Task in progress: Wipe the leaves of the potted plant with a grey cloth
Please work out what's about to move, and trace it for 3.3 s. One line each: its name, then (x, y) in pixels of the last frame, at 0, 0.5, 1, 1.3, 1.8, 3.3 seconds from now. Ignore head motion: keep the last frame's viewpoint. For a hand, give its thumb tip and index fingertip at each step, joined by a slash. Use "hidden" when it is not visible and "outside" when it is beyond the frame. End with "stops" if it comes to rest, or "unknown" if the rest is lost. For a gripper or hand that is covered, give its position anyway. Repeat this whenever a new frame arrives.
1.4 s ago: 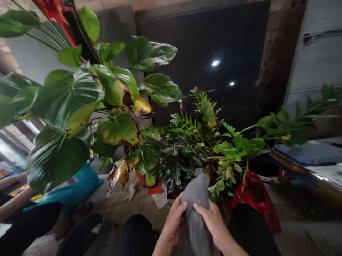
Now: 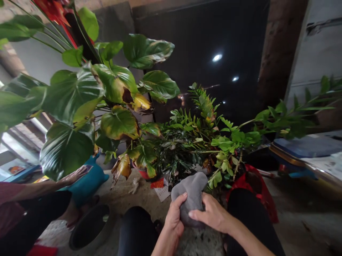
grey cloth: (190, 198) (189, 204) (185, 146) (193, 187) (193, 187) (157, 166)
left hand: (187, 193)/(186, 194) (181, 204)/(180, 199) (183, 149)/(181, 147) (189, 183)/(190, 182) (192, 180)/(194, 182) (156, 171)/(154, 169)
right hand: (194, 211)/(187, 202) (198, 161)/(201, 151) (196, 161)/(198, 159) (199, 162)/(196, 162) (200, 165)/(201, 164) (203, 158)/(199, 162)

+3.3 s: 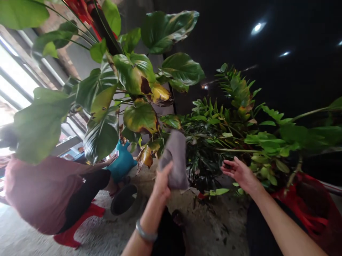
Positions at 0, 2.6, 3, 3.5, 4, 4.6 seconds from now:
grey cloth: (175, 161) (214, 158) (216, 200) (208, 203) (203, 194) (193, 200)
left hand: (174, 165)/(173, 163) (208, 166)/(206, 154) (211, 198)/(211, 192) (206, 202)/(207, 196) (199, 197)/(202, 191) (191, 197)/(189, 196)
right hand: (232, 157)/(225, 162) (237, 158)/(227, 160) (241, 158)/(229, 161) (235, 160)/(228, 164) (228, 161)/(224, 165) (228, 162)/(225, 165)

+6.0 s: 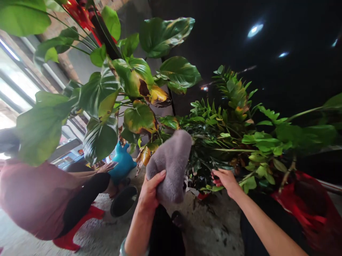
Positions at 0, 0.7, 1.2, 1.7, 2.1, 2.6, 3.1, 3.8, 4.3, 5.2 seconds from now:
grey cloth: (171, 165) (204, 163) (205, 161) (162, 150) (170, 180) (185, 198) (207, 213) (206, 218) (208, 207) (252, 138)
left hand: (167, 171)/(165, 165) (200, 174)/(196, 171) (199, 169)/(197, 165) (161, 156)/(159, 152) (168, 175)/(165, 175) (184, 191)/(181, 192) (205, 211)/(203, 208) (206, 219)/(204, 214) (205, 202)/(202, 205) (188, 196)/(188, 190)
right hand: (209, 170)/(211, 174) (212, 180)/(216, 183) (214, 177)/(214, 180) (211, 179)/(213, 181) (209, 180)/(210, 182) (213, 177)/(215, 179) (214, 177)/(217, 181) (214, 177)/(216, 178) (211, 217)/(205, 210) (229, 156)/(234, 153)

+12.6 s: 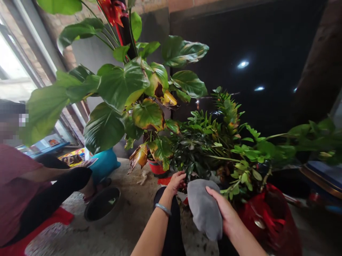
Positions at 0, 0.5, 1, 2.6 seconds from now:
grey cloth: (205, 207) (202, 207) (205, 189) (177, 186)
left hand: (188, 173)/(186, 172) (186, 172)/(183, 172) (174, 166)/(170, 167) (170, 168)/(169, 168)
right hand: (203, 186)/(202, 189) (203, 187)/(202, 190) (206, 178)/(203, 180) (174, 175)/(174, 176)

